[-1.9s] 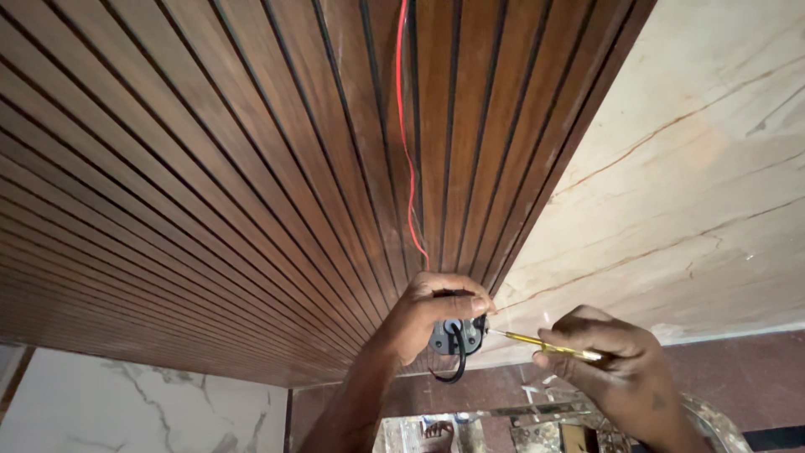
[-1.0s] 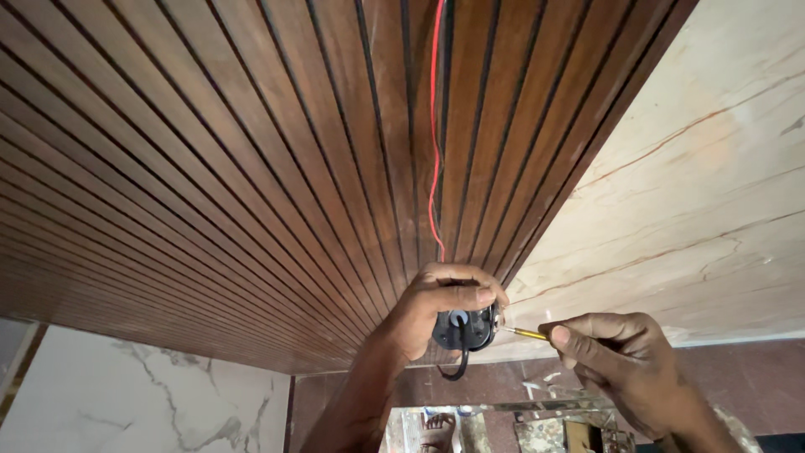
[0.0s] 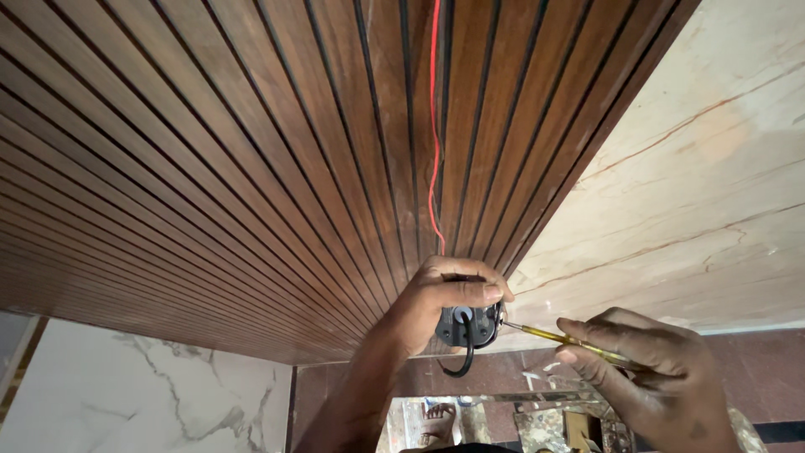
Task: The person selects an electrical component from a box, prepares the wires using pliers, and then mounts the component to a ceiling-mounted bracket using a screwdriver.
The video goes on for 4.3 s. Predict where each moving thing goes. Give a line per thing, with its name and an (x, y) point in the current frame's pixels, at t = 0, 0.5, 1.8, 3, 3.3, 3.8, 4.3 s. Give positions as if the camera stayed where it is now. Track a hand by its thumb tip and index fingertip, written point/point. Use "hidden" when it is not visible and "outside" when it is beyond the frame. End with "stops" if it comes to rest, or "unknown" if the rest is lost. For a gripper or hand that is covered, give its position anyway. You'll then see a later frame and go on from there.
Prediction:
black light fixture with cable: (469, 323) (463, 326) (488, 355) (496, 292) (514, 308) (544, 331) (538, 327)
yellow screwdriver: (561, 340) (548, 342) (565, 371) (563, 325) (578, 318) (615, 295) (627, 298)
left hand: (489, 293)/(505, 297) (484, 300)/(498, 302) (520, 332)/(521, 328) (481, 260)/(498, 263) (494, 275)/(517, 287) (552, 363)/(554, 312) (513, 324)/(528, 314)
right hand: (574, 362)/(568, 339) (558, 363)/(559, 341) (572, 396)/(584, 359) (525, 342)/(550, 347) (556, 331)/(554, 345) (599, 309)/(591, 325) (606, 313)/(590, 318)

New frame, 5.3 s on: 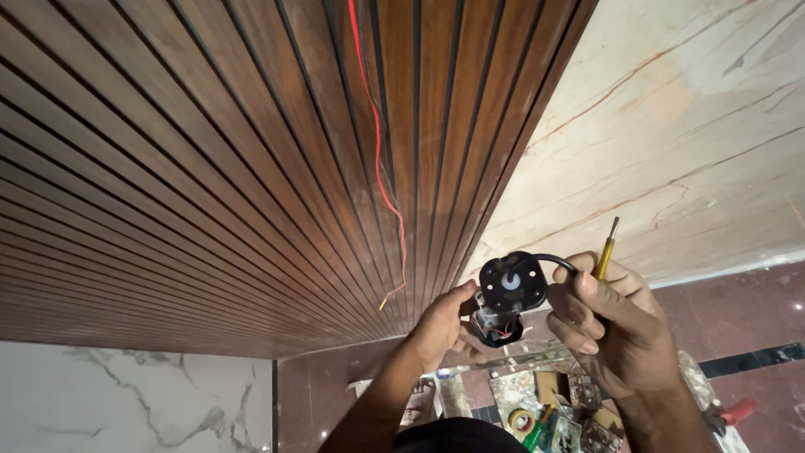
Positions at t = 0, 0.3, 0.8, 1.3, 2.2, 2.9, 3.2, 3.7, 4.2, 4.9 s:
black light fixture with cable: (507, 294) (509, 294) (524, 329) (575, 380) (520, 368) (510, 358) (532, 354) (561, 326) (531, 308) (532, 307)
yellow screwdriver: (605, 255) (613, 260) (605, 291) (658, 358) (598, 415) (555, 405) (540, 401) stops
red-handled pliers: (727, 416) (727, 416) (727, 416) (727, 416) (727, 416) (727, 416) (727, 416) (716, 417) (757, 415) (630, 333)
left hand: (472, 280)/(497, 300) (475, 269)/(496, 286) (556, 297)/(564, 290) (575, 377)/(576, 368) (530, 373)/(528, 368) (498, 366)/(499, 362) (524, 345)/(519, 341) (562, 314)/(557, 306) (547, 288)/(540, 282) (553, 272)/(547, 275)
right hand: (588, 281)/(572, 272) (592, 284)/(571, 285) (578, 311)/(566, 317) (626, 374)/(614, 370) (578, 398)/(566, 412) (522, 408)/(536, 386) (539, 419)/(543, 410) (699, 451)/(701, 413) (780, 446)/(742, 422) (596, 372)/(591, 357)

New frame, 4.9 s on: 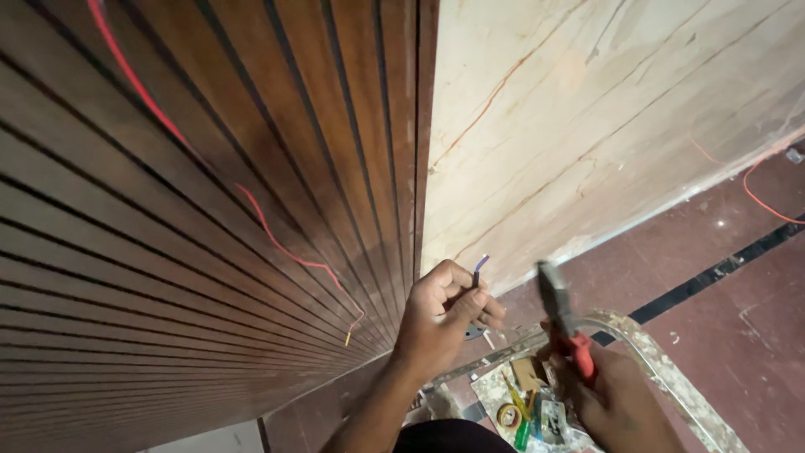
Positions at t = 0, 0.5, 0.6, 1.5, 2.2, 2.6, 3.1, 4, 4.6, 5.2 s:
black light fixture with cable: (474, 328) (477, 332) (476, 334) (456, 357) (463, 354) (473, 343) (473, 351) (473, 292) (464, 297) (430, 270)
red-handled pliers: (567, 330) (527, 326) (523, 324) (522, 333) (526, 328) (524, 331) (528, 343) (530, 331) (520, 335) (521, 299)
left hand: (485, 289)/(481, 291) (481, 296)/(478, 298) (480, 296)/(475, 299) (471, 295)/(470, 303) (480, 292)/(478, 299) (480, 293)/(479, 298) (487, 303)/(483, 307) (519, 302)/(472, 313) (504, 308)/(468, 323) (464, 267)/(439, 288)
right hand: (552, 367)/(545, 351) (527, 352)/(526, 322) (526, 348)/(525, 321) (530, 365)/(520, 334) (527, 355)/(528, 308) (527, 365)/(526, 326) (504, 366)/(514, 373) (514, 354)/(532, 379) (518, 372)/(524, 378) (509, 317)/(495, 318)

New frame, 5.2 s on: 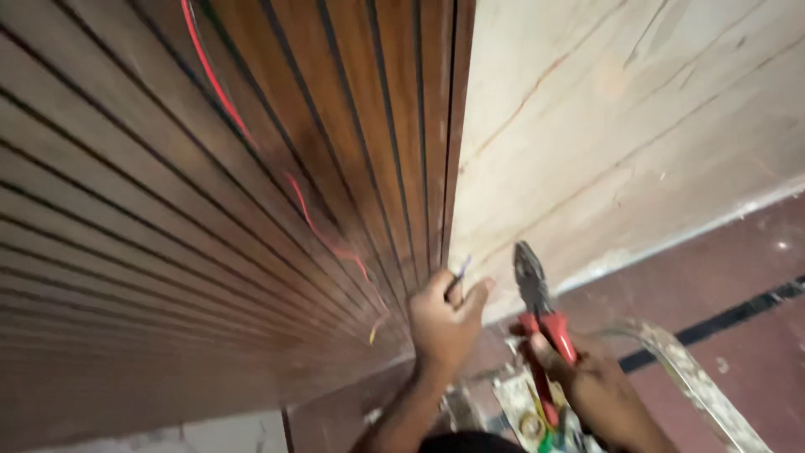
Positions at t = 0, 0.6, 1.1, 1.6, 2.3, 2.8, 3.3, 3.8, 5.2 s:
black light fixture with cable: (454, 284) (460, 341) (462, 335) (466, 333) (464, 333) (468, 341) (474, 324) (467, 343) hidden
red-handled pliers: (542, 317) (531, 318) (523, 320) (528, 318) (526, 317) (532, 321) (532, 336) (526, 336) (485, 332)
left hand: (488, 283)/(462, 303) (445, 274)/(467, 293) (447, 273)/(469, 293) (458, 276)/(477, 299) (460, 277)/(477, 299) (471, 283)/(487, 302) (471, 268)/(490, 275) (470, 279)/(483, 277) (441, 266)/(450, 264)
right hand: (532, 334)/(518, 334) (527, 345)/(522, 351) (525, 357)/(515, 326) (523, 349)/(526, 333) (519, 340)/(512, 337) (524, 343)/(516, 335) (523, 365)/(521, 355) (514, 361)/(510, 355) (467, 365)/(479, 342)

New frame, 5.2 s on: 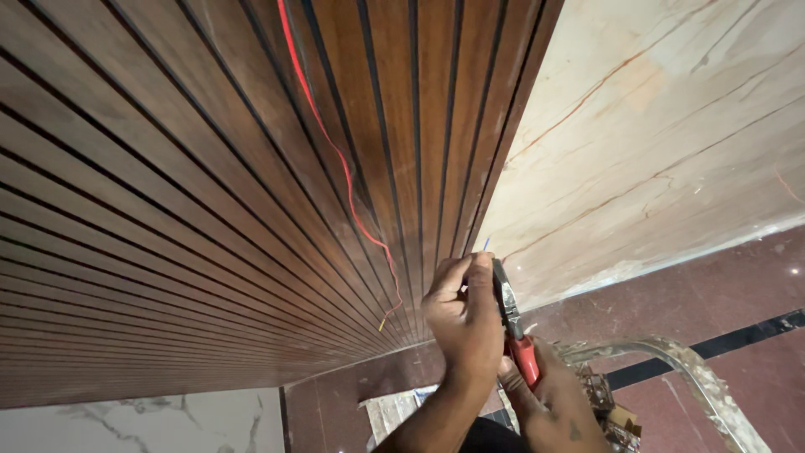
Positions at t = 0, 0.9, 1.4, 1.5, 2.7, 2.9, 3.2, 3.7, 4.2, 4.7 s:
black light fixture with cable: hidden (537, 286) (548, 302) (551, 302) (492, 331) (509, 331) (524, 328) (530, 325) (527, 333) (514, 281)
red-handled pliers: (516, 330) (524, 335) (526, 343) (530, 344) (576, 324) (578, 320) (568, 327) (571, 325) (560, 333) (559, 332)
left hand: (483, 260)/(491, 259) (498, 237)/(498, 244) (509, 251)/(501, 251) (510, 251)/(504, 251) (511, 274)/(526, 260) (520, 266)/(526, 257) (523, 260)/(525, 249) (539, 268)/(537, 256) (516, 283)/(528, 281) (564, 310)/(517, 301)
right hand: (498, 360)/(507, 339) (507, 355)/(494, 359) (518, 362)/(498, 378) (518, 370)/(496, 380) (568, 354)/(571, 355) (566, 347)/(564, 349) (550, 353)/(553, 328) (557, 352)/(565, 329) (541, 351)/(553, 339) (527, 358)/(546, 371)

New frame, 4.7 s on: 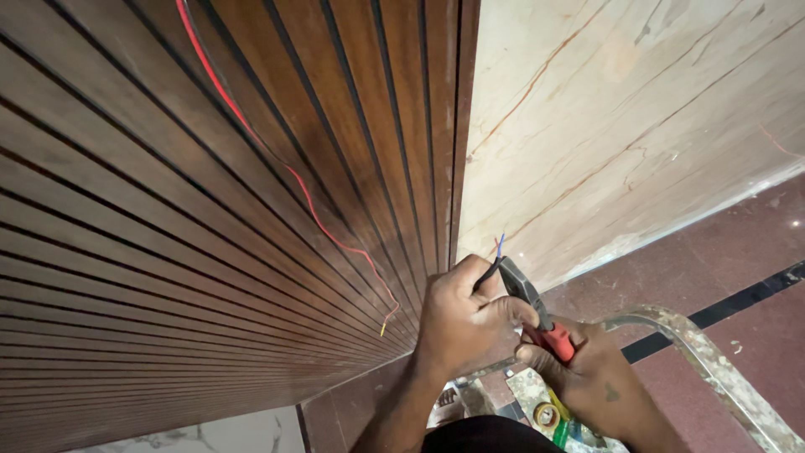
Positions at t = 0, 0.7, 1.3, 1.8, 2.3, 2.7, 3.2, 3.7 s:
black light fixture with cable: (485, 277) (454, 255) (493, 305) (493, 309) (479, 279) (499, 281) (510, 268) (499, 288)
red-handled pliers: (542, 321) (544, 295) (527, 298) (527, 301) (510, 299) (505, 296) (525, 307) (540, 340)
left hand: (538, 300)/(491, 297) (498, 240)/(466, 271) (467, 248)/(485, 268) (480, 244)/(487, 261) (454, 223)/(477, 230) (461, 218)/(472, 220) (470, 241)/(478, 232) (456, 203)/(469, 209)
right hand: (513, 351)/(535, 362) (535, 321)/(519, 309) (531, 337)/(522, 342) (516, 340)/(514, 324) (494, 332)/(515, 314) (489, 329)/(512, 317) (518, 346)/(540, 344) (535, 386)/(548, 353)

